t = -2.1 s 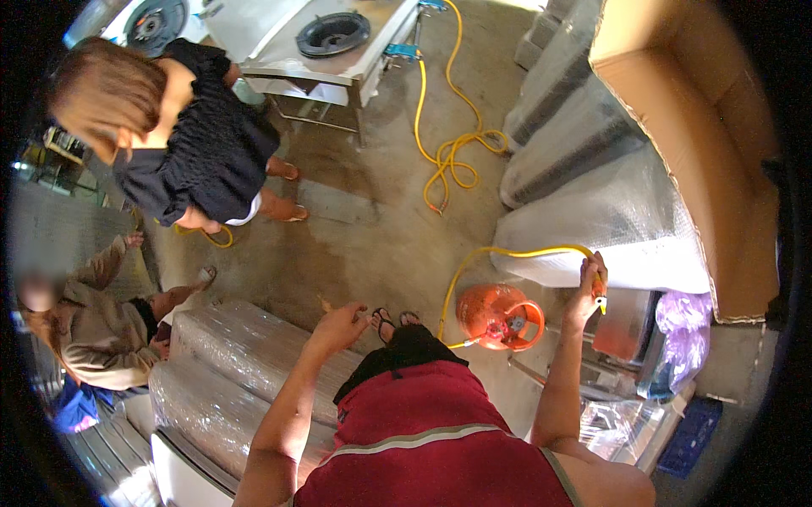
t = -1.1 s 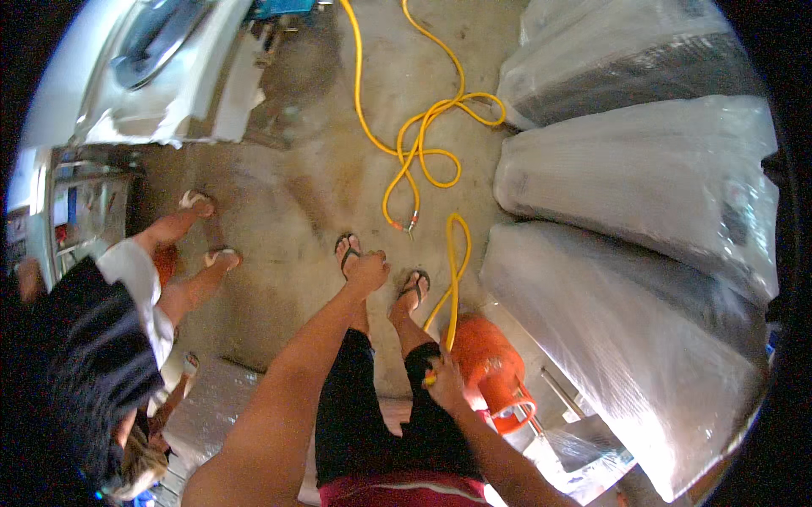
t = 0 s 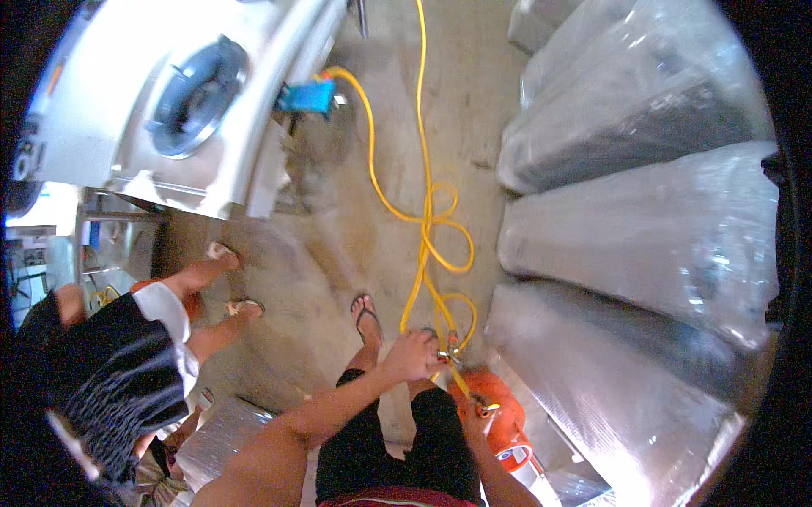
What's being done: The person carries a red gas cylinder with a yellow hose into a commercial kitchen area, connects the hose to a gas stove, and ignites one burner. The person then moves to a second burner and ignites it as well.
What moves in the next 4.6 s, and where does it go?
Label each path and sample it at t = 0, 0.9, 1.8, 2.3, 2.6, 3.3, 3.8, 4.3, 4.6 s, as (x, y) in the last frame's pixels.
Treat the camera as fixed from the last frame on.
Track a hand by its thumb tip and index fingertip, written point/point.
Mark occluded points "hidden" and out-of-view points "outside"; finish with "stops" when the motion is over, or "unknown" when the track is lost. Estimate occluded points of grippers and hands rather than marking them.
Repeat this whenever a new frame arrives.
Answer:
yellow gas hose with orange end and clamp: (472, 311) outside outside (522, 481) (495, 457) (490, 454) (488, 469) (499, 493) outside
branched yellow gas hose with Y-connector: (426, 234) (448, 426) (448, 405) (433, 380) (409, 330) (412, 317) (407, 338) (408, 330) (430, 319)
left hand: (444, 366)/(432, 349) outside outside/(456, 506) (478, 479)/(450, 474) (432, 439)/(410, 433) (446, 420)/(448, 429) (470, 449)/(460, 445) (462, 453)/(438, 435) (472, 462)/(441, 439)
right hand: (470, 397)/(473, 393) outside/(542, 488) outside/(531, 506) (484, 500)/(496, 480) (465, 483)/(474, 467) (470, 492)/(480, 474) (476, 505)/(493, 487) outside/(481, 495) (496, 503)/outside

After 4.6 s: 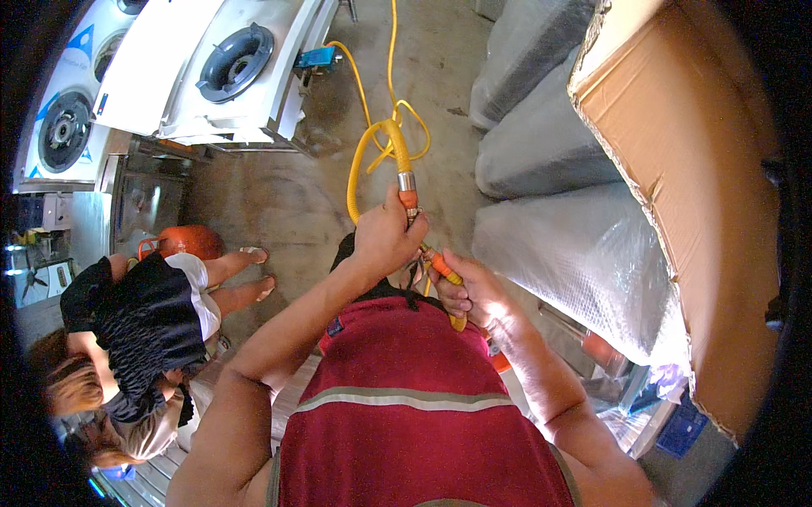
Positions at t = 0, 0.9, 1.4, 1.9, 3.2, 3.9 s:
yellow gas hose with orange end and clamp: (457, 317) (463, 293) (475, 318) (428, 280) (450, 289) (464, 298)
branched yellow gas hose with Y-connector: (387, 129) (383, 129) (384, 132) (364, 144) (362, 121) (382, 107)
left hand: (422, 217)/(398, 199) (414, 193)/(388, 182) (414, 199)/(388, 192) (415, 189)/(391, 180) (403, 174)/(382, 162) (411, 170)/(380, 163)
right hand: (445, 252)/(433, 280) (444, 233)/(441, 236) (444, 233)/(439, 254) (437, 235)/(449, 221) (427, 208)/(428, 206) (435, 207)/(426, 230)

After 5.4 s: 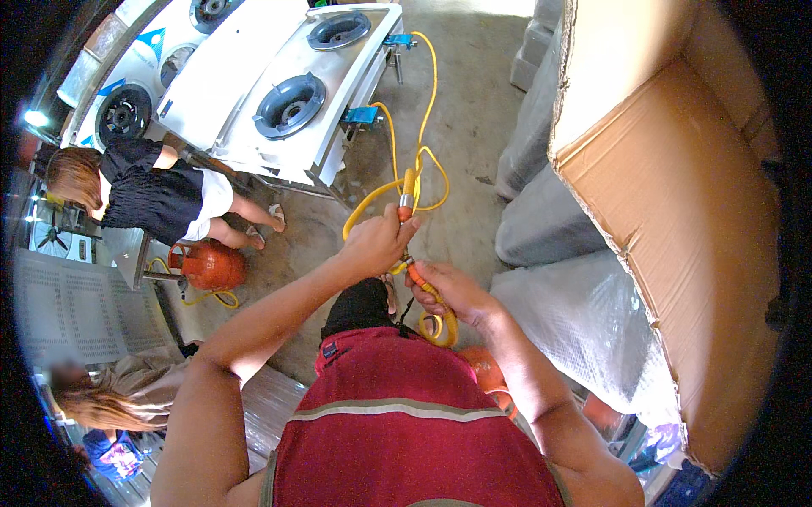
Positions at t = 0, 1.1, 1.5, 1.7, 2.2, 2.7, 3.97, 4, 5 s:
yellow gas hose with orange end and clamp: (447, 340) (435, 319) (442, 314) (442, 321) (446, 326) (450, 336) (460, 325) stops
branched yellow gas hose with Y-connector: (410, 177) (400, 204) (400, 209) (406, 211) (428, 210) (416, 208) (422, 210) (421, 212) (415, 207)
left hand: (414, 222)/(395, 222) (411, 290)/(420, 282) (430, 275)/(430, 289) (431, 289)/(427, 296) (431, 282)/(432, 286) (436, 298)/(438, 290) (450, 284)/(444, 290) (450, 283)/(448, 295) (458, 295)/(456, 289)
right hand: (419, 259)/(411, 281) (431, 262)/(420, 277) (444, 259)/(428, 278) (441, 268)/(429, 284) (451, 271)/(440, 280) (446, 279)/(441, 285) (470, 271)/(457, 280) (471, 271)/(459, 281) (471, 276)/(461, 274)

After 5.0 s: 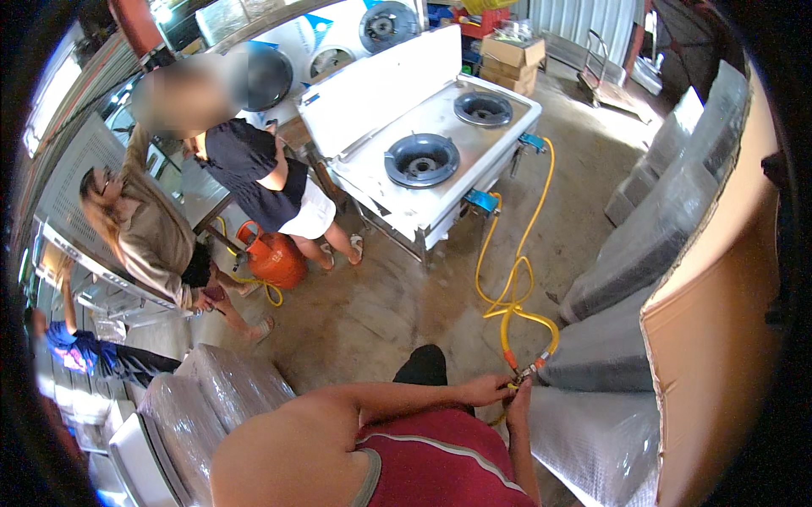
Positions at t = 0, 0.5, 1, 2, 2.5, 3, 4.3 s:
yellow gas hose with orange end and clamp: (500, 418) (513, 390) (501, 387) (498, 405) (498, 416) (472, 423) (443, 408)
left hand: (512, 392)/(511, 387) (508, 382)/(504, 375) (498, 376)/(495, 374) (507, 357)/(505, 367) (510, 377)/(502, 388) (420, 354)/(413, 355) (432, 389)/(432, 379)
right hand: (528, 381)/(517, 375) (524, 370)/(512, 372) (512, 364)/(504, 368) (516, 357)/(510, 362) (516, 369)/(511, 369) (536, 376)/(532, 388) (484, 490)/(485, 496)

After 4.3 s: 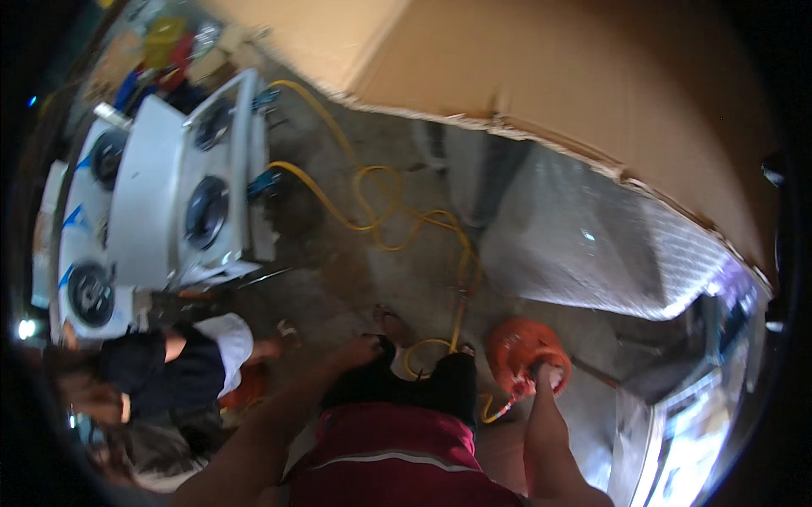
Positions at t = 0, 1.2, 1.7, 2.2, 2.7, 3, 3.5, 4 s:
left hand: (380, 351)/(374, 342) (383, 368)/(376, 362) (410, 369)/(403, 365) (419, 367)/(412, 363) (413, 365)/(405, 359) (408, 367)/(401, 362) (366, 329)/(361, 327) (273, 225)/(289, 218)
right hand: (546, 357)/(554, 359) (548, 355)/(552, 354) (542, 357)/(548, 355) (528, 365)/(536, 358) (529, 373)/(542, 362) (531, 365)/(545, 359) (541, 358)/(556, 352) (471, 323)/(476, 319)

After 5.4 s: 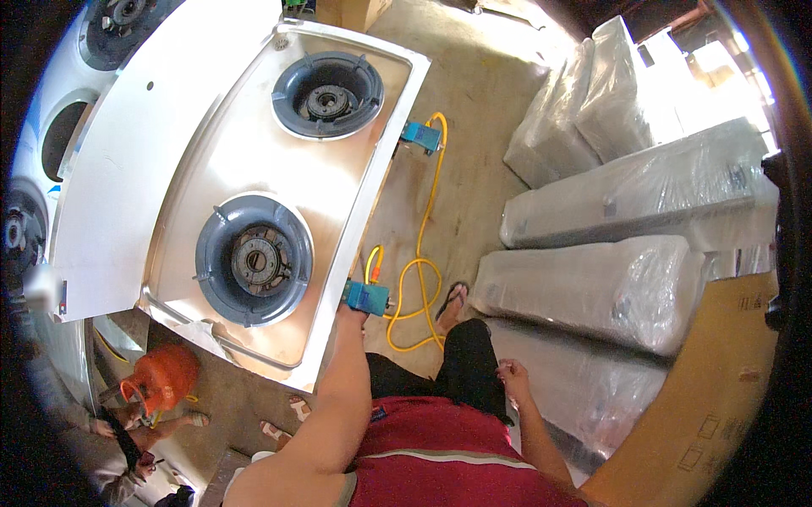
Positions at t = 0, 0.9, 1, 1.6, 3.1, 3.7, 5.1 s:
left hand: (334, 296)/(346, 291) (425, 227)/(427, 238) (419, 202)/(422, 212) (374, 184)/(385, 182) (442, 165)/(439, 174) (434, 166)/(435, 174) (428, 168)/(430, 172)
right hand: (499, 366)/(498, 363) (533, 157)/(531, 160) (533, 153)/(531, 157) (540, 139)/(540, 143) (427, 68)/(410, 59) (420, 77)/(413, 64) (423, 76)/(412, 66)

